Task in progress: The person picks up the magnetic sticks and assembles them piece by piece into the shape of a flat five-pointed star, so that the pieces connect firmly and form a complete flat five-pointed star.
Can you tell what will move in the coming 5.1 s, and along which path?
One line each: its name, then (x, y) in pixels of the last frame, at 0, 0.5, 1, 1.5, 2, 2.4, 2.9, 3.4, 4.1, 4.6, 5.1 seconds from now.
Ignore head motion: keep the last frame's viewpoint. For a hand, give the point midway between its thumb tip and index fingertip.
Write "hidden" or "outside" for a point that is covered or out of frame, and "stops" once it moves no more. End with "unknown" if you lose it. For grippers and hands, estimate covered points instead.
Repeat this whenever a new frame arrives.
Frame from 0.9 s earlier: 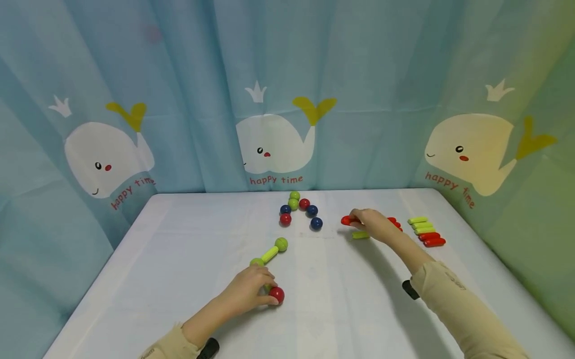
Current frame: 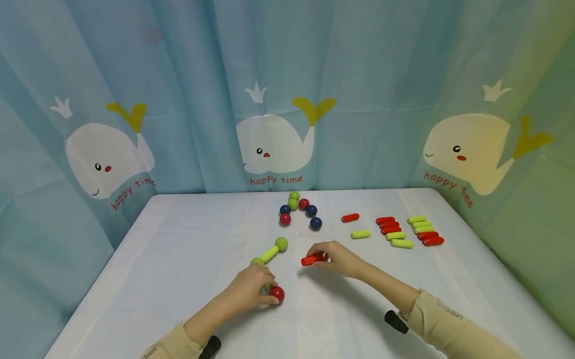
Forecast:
red magnetic stick: (313, 259) (297, 285) stops
red magnetic ball: (285, 219) (285, 219) (285, 219) (285, 219) (285, 219) (285, 219) (285, 220) (292, 224) (302, 244) (311, 255) (312, 269)
right hand: (323, 263) (307, 289) (305, 291) (307, 287) (302, 241) (299, 223) (297, 221) (300, 227) (310, 244) (319, 254) (320, 268)

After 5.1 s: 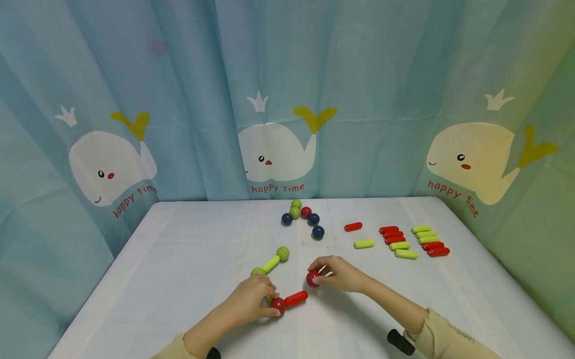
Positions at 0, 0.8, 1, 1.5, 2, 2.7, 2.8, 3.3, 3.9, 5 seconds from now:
magnetic stick and ball assembly: (264, 271) (264, 271) (264, 272) (263, 271) (259, 266) stops
red magnetic stick: (296, 299) (296, 299) (297, 301) (294, 300) (277, 301) (277, 302) (279, 301) (280, 300) hidden (282, 300)
red magnetic ball: (314, 278) (315, 293) (314, 294) (313, 294) (297, 302) (291, 303) stops
red magnetic stick: (353, 226) (353, 226) (353, 226) (353, 226) (353, 226) (353, 226) (353, 226) (351, 226) (350, 227) (328, 244)
left hand: (289, 309) (289, 310) (289, 311) (286, 307) (269, 300) (299, 304) (303, 304) stops
right hand: (323, 277) (322, 291) (323, 294) (321, 293) (343, 253) (361, 225) (360, 224) (361, 229) (361, 229) (336, 248)

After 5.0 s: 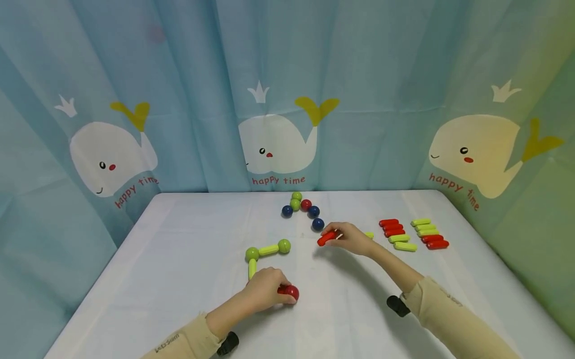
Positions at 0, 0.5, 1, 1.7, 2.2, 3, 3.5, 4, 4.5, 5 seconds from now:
red magnetic stick: (327, 237) (312, 271) (304, 280) stops
blue magnetic ball: (318, 224) (318, 224) (318, 224) (318, 224) (317, 224) (322, 229) (314, 250) (309, 264) stops
left hand: (304, 297) (303, 297) (304, 299) (303, 299) (303, 298) (303, 297) (303, 298) (303, 299) (304, 296) (277, 254)
right hand: (336, 240) (321, 274) (315, 283) (320, 268) (327, 230) (330, 229) (325, 247) (320, 260) (320, 260) (345, 243)

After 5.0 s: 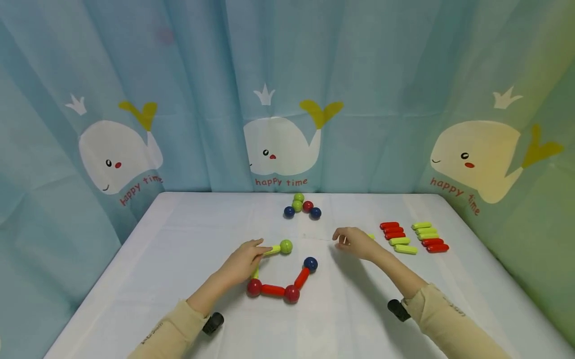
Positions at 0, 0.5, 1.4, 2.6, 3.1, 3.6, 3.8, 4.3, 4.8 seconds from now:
magnetic stick and ball assembly: (257, 256) (257, 256) (259, 256) (268, 257) (269, 256) (273, 250) stops
red magnetic stick: (273, 291) (273, 291) (278, 293) (288, 291) (291, 290) (294, 283) stops
red magnetic ball: (292, 294) (292, 294) (297, 296) (307, 293) (310, 292) (313, 287) (314, 283) stops
red magnetic stick: (302, 278) (302, 278) (306, 280) (314, 276) (316, 274) (316, 269) (317, 266) stops
blue magnetic ball: (310, 264) (310, 264) (314, 266) (320, 262) (321, 259) (319, 253) (319, 250) stops
lime green magnetic stick: (371, 236) (363, 239) (309, 240) (306, 251) (306, 250) (307, 244) (307, 241) stops
left hand: (279, 254) (270, 255) (272, 257) (279, 256) (282, 267) (286, 261) stops
right hand: (346, 244) (370, 240) (318, 238) (313, 247) (328, 258) (327, 253) (327, 250) (328, 248) (335, 243)

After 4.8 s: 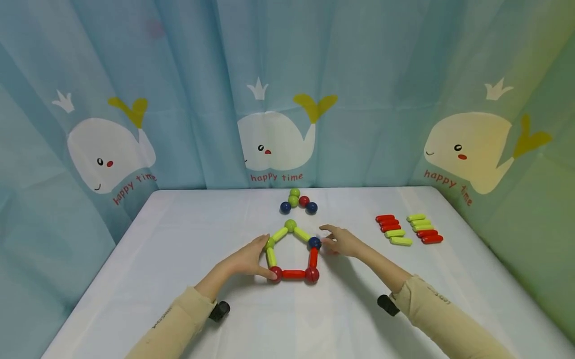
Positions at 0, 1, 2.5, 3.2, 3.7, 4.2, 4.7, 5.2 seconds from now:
red magnetic stick: (390, 227) (387, 228) (385, 224) (376, 220) (362, 235) (347, 248) (332, 265) (325, 273)
left hand: (284, 255) (323, 276) stops
right hand: (331, 238) (404, 229) (394, 229) (384, 223) (366, 236) (353, 249) (339, 269) (332, 276)

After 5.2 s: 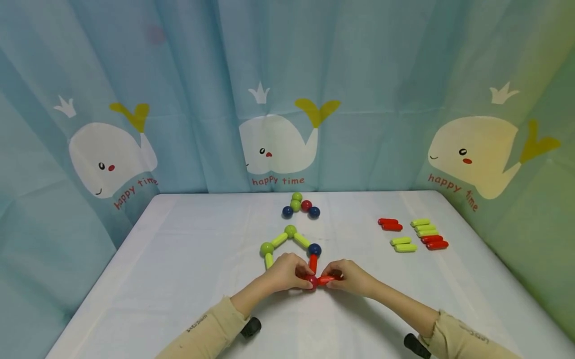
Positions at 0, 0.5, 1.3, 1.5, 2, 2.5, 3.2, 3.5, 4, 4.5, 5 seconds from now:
red magnetic stick: (392, 227) (392, 227) (392, 227) (391, 227) (391, 227) (389, 226) (377, 226) (370, 230) (353, 243) (332, 255) (330, 257)
right hand: (335, 283) (335, 280) (366, 246) (383, 234) (401, 226) (401, 228) (392, 227) (382, 230) (363, 245) (340, 256) (336, 256)

